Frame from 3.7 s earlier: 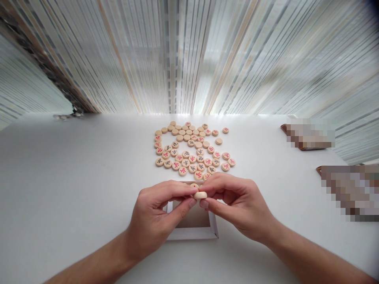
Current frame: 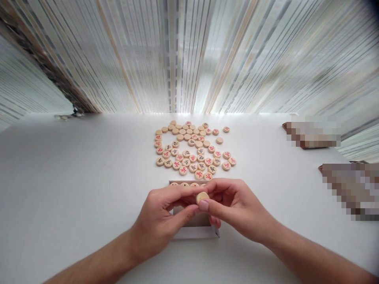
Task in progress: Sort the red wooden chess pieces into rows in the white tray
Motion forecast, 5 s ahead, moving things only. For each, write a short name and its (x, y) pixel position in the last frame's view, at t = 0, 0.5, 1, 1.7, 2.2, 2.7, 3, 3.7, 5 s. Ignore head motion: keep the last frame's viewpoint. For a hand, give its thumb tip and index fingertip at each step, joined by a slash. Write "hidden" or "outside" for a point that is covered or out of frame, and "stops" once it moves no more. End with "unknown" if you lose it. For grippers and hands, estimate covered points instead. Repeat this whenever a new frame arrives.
round wooden chess piece with red 相 character: (203, 199) (203, 201) (204, 204) (207, 208) (204, 207) (202, 201) (200, 196) (200, 198) (174, 208)
left hand: (200, 207)/(210, 189) (201, 209)/(213, 194) (203, 212)/(211, 195) (205, 216)/(219, 204) (203, 214)/(213, 201) (196, 199)/(204, 196) (195, 201)/(199, 192) (194, 208)/(200, 194) (168, 169)/(171, 181)
right hand: (194, 215)/(200, 206) (203, 197)/(207, 212) (203, 224)/(206, 209) (201, 220)/(208, 214) (200, 214)/(203, 213) (197, 218)/(196, 205) (198, 216)/(198, 199) (202, 209)/(198, 195) (177, 212)/(175, 217)

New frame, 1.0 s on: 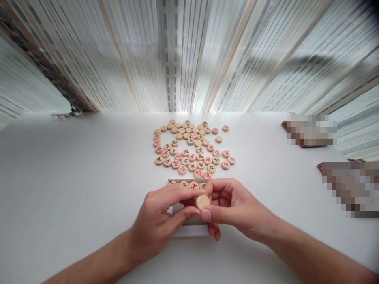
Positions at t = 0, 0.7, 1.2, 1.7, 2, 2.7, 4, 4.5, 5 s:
round wooden chess piece with red 相 character: (203, 203) (206, 206) (202, 205) (201, 199) (199, 194) (199, 197) (173, 207) (173, 201) (172, 200)
left hand: (202, 210)/(209, 194) (203, 215)/(218, 202) (202, 212)/(212, 199) (195, 198)/(203, 195) (194, 199)/(198, 191) (192, 206)/(199, 192) (167, 168)/(170, 180) stops
right hand: (201, 223)/(205, 208) (200, 218)/(207, 212) (199, 213)/(202, 212) (195, 216)/(194, 204) (196, 215)/(197, 197) (201, 208)/(197, 194) (176, 210)/(174, 216) (175, 204)/(174, 207) (175, 204)/(174, 207)

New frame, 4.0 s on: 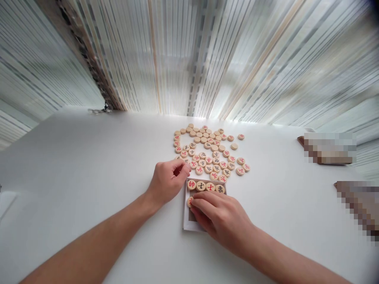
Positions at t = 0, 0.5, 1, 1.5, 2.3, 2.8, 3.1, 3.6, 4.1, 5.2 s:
round wooden chess piece with red 相 character: (241, 136) (241, 136) (241, 136) (241, 136) (241, 136) (241, 136) (241, 136) (243, 139) (223, 181) (222, 192)
left hand: (188, 165)/(189, 178) (188, 166)/(189, 179) (188, 166)/(189, 180) (186, 163)/(188, 175) (180, 157)/(182, 168) (184, 160)/(183, 172) (185, 161)/(184, 173) (186, 163)/(187, 174) (205, 183)/(205, 180) (219, 195)/(225, 199)
right hand: (195, 205)/(192, 210) (195, 199)/(191, 203) (195, 199)/(191, 203) (197, 200)/(193, 203) (221, 184)/(215, 188) (235, 162)/(232, 169) (243, 136)/(243, 132) (240, 139)/(241, 141) (214, 192)/(217, 177) (220, 198)/(221, 192)

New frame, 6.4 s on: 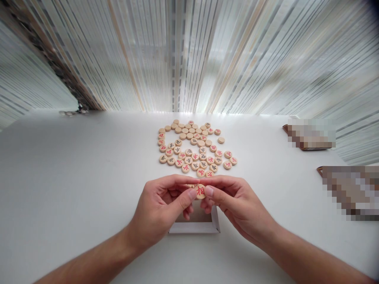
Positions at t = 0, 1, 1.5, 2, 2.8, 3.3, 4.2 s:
round wooden chess piece with red 相 character: (201, 191) (205, 194) (208, 201) (207, 201) (210, 204) (207, 204) (206, 193)
left hand: (200, 192)/(204, 187) (204, 205)/(212, 186) (206, 210)/(211, 198) (207, 211)/(207, 198) (208, 213)/(211, 208) (208, 214)/(209, 204) (198, 199)/(206, 190)
right hand: (203, 191)/(195, 180) (200, 217)/(199, 187) (197, 221)/(208, 200) (205, 198)/(208, 201) (203, 233)/(213, 207) (205, 217)/(209, 204) (206, 201)/(203, 190)

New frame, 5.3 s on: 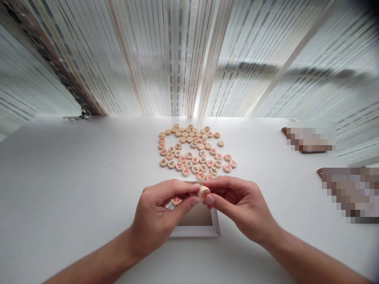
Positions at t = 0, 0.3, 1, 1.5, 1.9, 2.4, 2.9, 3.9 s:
round wooden chess piece with red 相 character: (204, 193) (203, 193) (203, 191) (204, 194) (202, 193) (204, 192) (205, 197) (207, 201)
left hand: (197, 199)/(202, 188) (200, 201)/(203, 185) (199, 199)/(206, 185) (202, 204)/(205, 187) (199, 200)/(206, 185) (198, 196)/(205, 183) (203, 205)/(210, 187) (206, 209)/(213, 193)
right hand: (205, 200)/(203, 186) (205, 198)/(201, 182) (207, 195)/(200, 184) (201, 211)/(199, 187) (207, 201)/(204, 187) (204, 201)/(206, 198) (201, 207)/(205, 207) (207, 211)/(209, 208)

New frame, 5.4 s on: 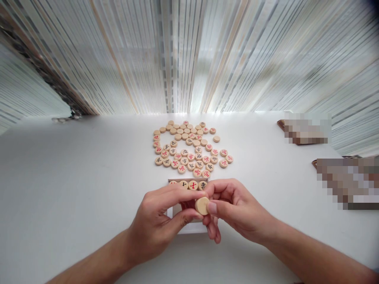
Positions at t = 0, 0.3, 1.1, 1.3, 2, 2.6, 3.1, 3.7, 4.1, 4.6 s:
round wooden chess piece with red 相 character: (203, 206) (201, 199) (198, 195) (192, 198) (173, 200) stops
left hand: (203, 212)/(213, 196) (199, 209)/(206, 189) (189, 193)/(191, 188) (162, 161)/(168, 170) (168, 166)/(171, 179) (168, 167)/(171, 179) (167, 167)/(171, 178) (165, 163)/(169, 174) stops
right hand: (203, 208)/(204, 211) (200, 210)/(200, 205) (197, 205)/(194, 193) (194, 205)/(191, 199) (176, 204)/(169, 201) (174, 203)/(169, 201) (176, 205)/(171, 201) (218, 158)/(217, 163) (216, 158)/(217, 166) (215, 160)/(216, 167)

